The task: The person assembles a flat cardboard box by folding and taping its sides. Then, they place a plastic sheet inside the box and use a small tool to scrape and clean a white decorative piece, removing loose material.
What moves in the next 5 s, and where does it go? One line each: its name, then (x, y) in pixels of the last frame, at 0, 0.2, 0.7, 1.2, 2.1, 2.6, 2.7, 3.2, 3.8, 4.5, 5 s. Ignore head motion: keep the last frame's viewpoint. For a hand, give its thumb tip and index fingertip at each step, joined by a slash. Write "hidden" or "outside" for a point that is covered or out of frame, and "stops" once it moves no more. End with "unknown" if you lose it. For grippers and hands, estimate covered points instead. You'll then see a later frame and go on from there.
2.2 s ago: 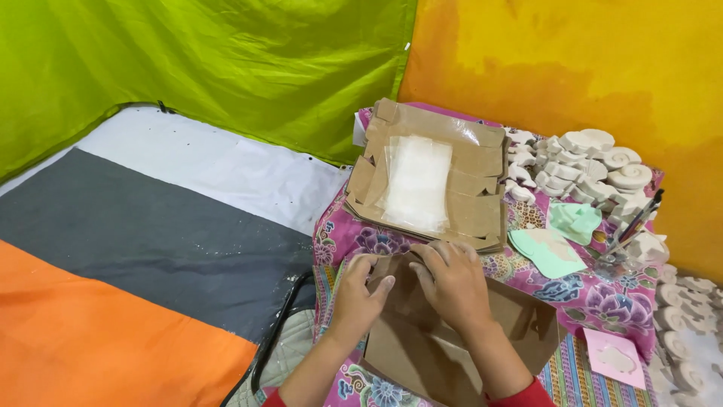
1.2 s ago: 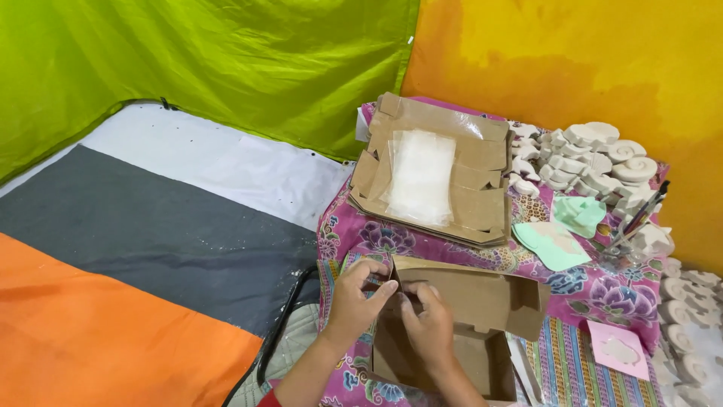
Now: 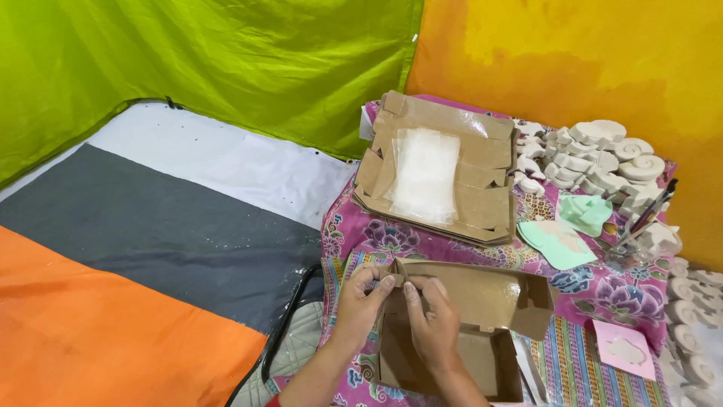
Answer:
brown cardboard clamshell box: (461, 328) (461, 327) (461, 328) (462, 328) (464, 328) (463, 328) (463, 330) (465, 330) (475, 330) stops
left hand: (393, 277)/(399, 279) (394, 280)/(395, 285) (400, 282)/(396, 286) (399, 279)/(395, 284) (403, 283)/(407, 279) (403, 282)/(402, 287) (403, 285)/(397, 287) (400, 284)/(402, 288) (405, 290)/(404, 291) (411, 292)/(401, 281) (394, 281)/(399, 278)
right hand: (406, 288)/(401, 281) (405, 294)/(404, 288) (405, 293)/(406, 286) (413, 291)/(410, 289) (413, 291)/(411, 290) (410, 294)/(410, 284) (417, 290)/(411, 282) (413, 291)/(411, 295) (408, 296)/(406, 288) (407, 293)/(405, 297) (470, 355)/(472, 340)

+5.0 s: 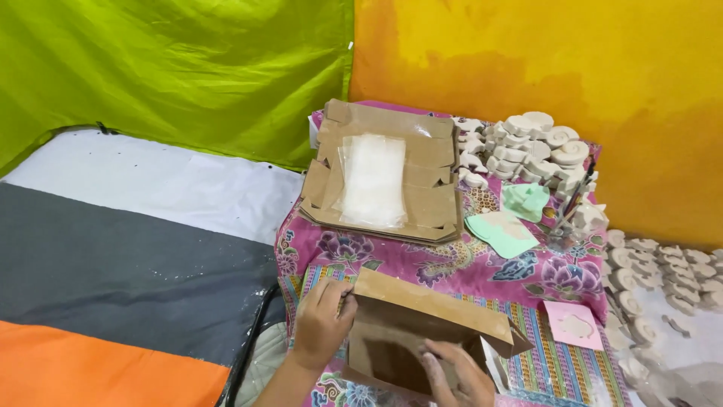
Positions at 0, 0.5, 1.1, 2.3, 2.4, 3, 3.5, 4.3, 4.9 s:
brown cardboard clamshell box: (427, 333) (415, 337) (407, 338) (405, 321) stops
left hand: (346, 294)/(350, 290) (342, 289)/(339, 275) (483, 374)/(471, 358) (472, 357)/(464, 365) (470, 356)/(461, 365) (473, 361)/(470, 359) (475, 361)/(479, 352) (471, 354)/(471, 358) (473, 357)/(482, 348)
right hand: (426, 358)/(427, 343) (496, 363)/(506, 344) (491, 374)/(497, 360) (488, 361)/(489, 354) (487, 361)/(486, 355) (484, 359)/(485, 358) (481, 363)/(484, 359) (488, 368)/(488, 360) (479, 369)/(486, 366)

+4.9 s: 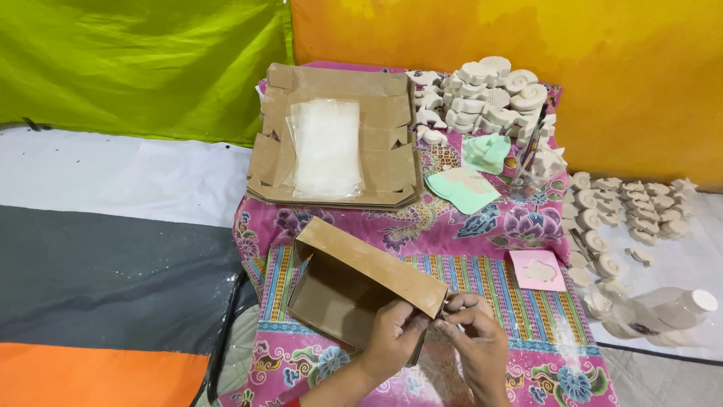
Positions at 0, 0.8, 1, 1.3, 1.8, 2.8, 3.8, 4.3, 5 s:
brown cardboard clamshell box: (364, 292) (371, 300) (369, 304) (362, 298) (364, 296) (368, 286) (379, 264) stops
clear plastic bag: (328, 147) (328, 147) (328, 147) (328, 147) (328, 147) (328, 147) (328, 147) (330, 151) (324, 131)
left hand: (430, 316)/(437, 306) (370, 317)/(382, 320) (319, 303)/(294, 277) (322, 294)/(304, 237) (317, 278)/(316, 256) (318, 267)/(308, 249) (281, 198)/(276, 198) (320, 142)/(294, 125) (317, 120)/(309, 74)
right hand: (437, 326)/(444, 323) (454, 316)/(456, 314) (450, 314)/(460, 291) (446, 285)/(465, 258) (428, 314)/(432, 291) (435, 292)/(454, 256) (519, 274)/(494, 296) unknown

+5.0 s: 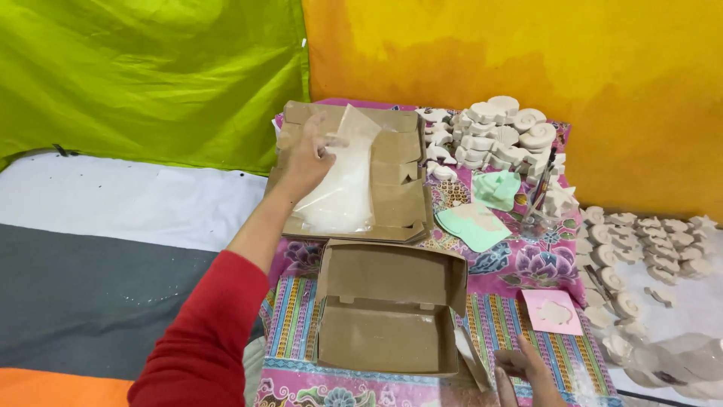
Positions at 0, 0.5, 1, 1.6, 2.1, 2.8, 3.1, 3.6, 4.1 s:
clear plastic bag: (338, 170) (334, 298) (306, 346) (310, 343) (418, 390) (413, 382) (415, 380) (411, 385) (409, 396)
small metal knife: (472, 360) (464, 340) (456, 341) (468, 346) (474, 352) stops
left hand: (331, 158)/(325, 116) (319, 271)/(321, 254) (311, 314)/(315, 310) (306, 312)/(313, 310) (395, 370)/(402, 366) (413, 350)/(413, 325) (420, 336)/(415, 322) (406, 330)/(409, 326) (413, 366)/(409, 347)
right hand: (500, 377)/(523, 328) (459, 339)/(480, 317) (455, 346)/(457, 327) (471, 342)/(477, 331) (450, 334)/(430, 353) (445, 356)/(442, 311) (436, 350)/(445, 305) (435, 348)/(428, 324) (433, 368)/(421, 362)

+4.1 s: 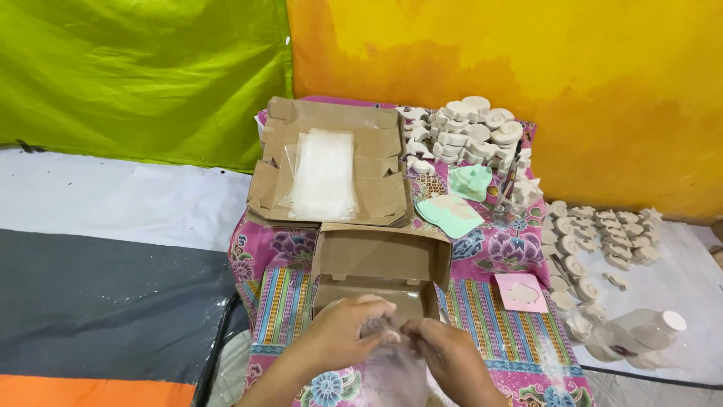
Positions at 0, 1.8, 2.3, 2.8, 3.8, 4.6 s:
clear plastic bag: (395, 367) hidden hidden hidden (440, 389) (440, 389)
white plaster spiral shell: (507, 131) (507, 134) (515, 122) (577, 146) (448, 365) (465, 355)
small metal knife: (443, 308) (443, 308) (443, 308) (443, 308) (443, 308) (482, 336)
right hand: (417, 343)/(405, 338) (514, 128)/(524, 131) (528, 118)/(532, 124) (593, 146)/(588, 147) (459, 383)/(464, 383) (491, 353)/(486, 330)

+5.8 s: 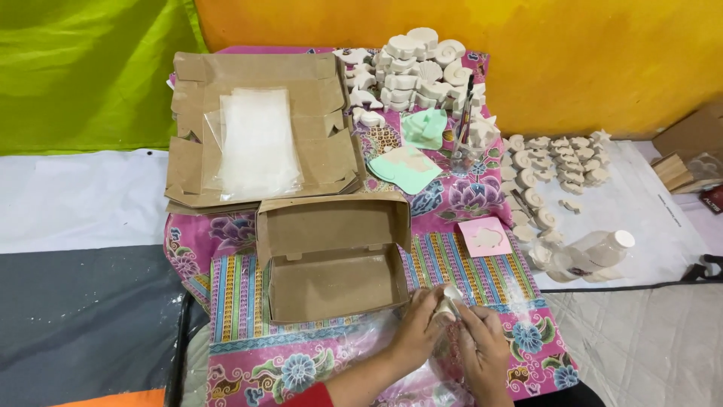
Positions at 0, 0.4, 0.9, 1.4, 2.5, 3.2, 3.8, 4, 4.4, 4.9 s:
white plaster spiral shell: (445, 308) (445, 300) (440, 307) (440, 305) (439, 293) (440, 307) (438, 301) (445, 307) stops
small metal knife: (458, 306) (461, 298) (457, 293) (458, 292) (445, 314) (454, 296) (448, 292) (461, 291) stops
left hand: (449, 308)/(456, 293) (446, 302)/(445, 305) (432, 296)/(451, 292) (424, 289)/(443, 296) (430, 289)/(439, 272) (424, 288)/(452, 284) (439, 300)/(451, 297) (444, 308)/(449, 292) (452, 318)/(450, 292) (456, 328)/(448, 292)
right hand: (467, 325)/(462, 302) (467, 316)/(465, 292) (461, 313)/(460, 292) (461, 312)/(459, 290) (445, 335)/(449, 312) (454, 316)/(457, 294) (456, 312)/(454, 290) (468, 307)/(465, 287) (467, 312)/(465, 291) (471, 313)/(469, 291)

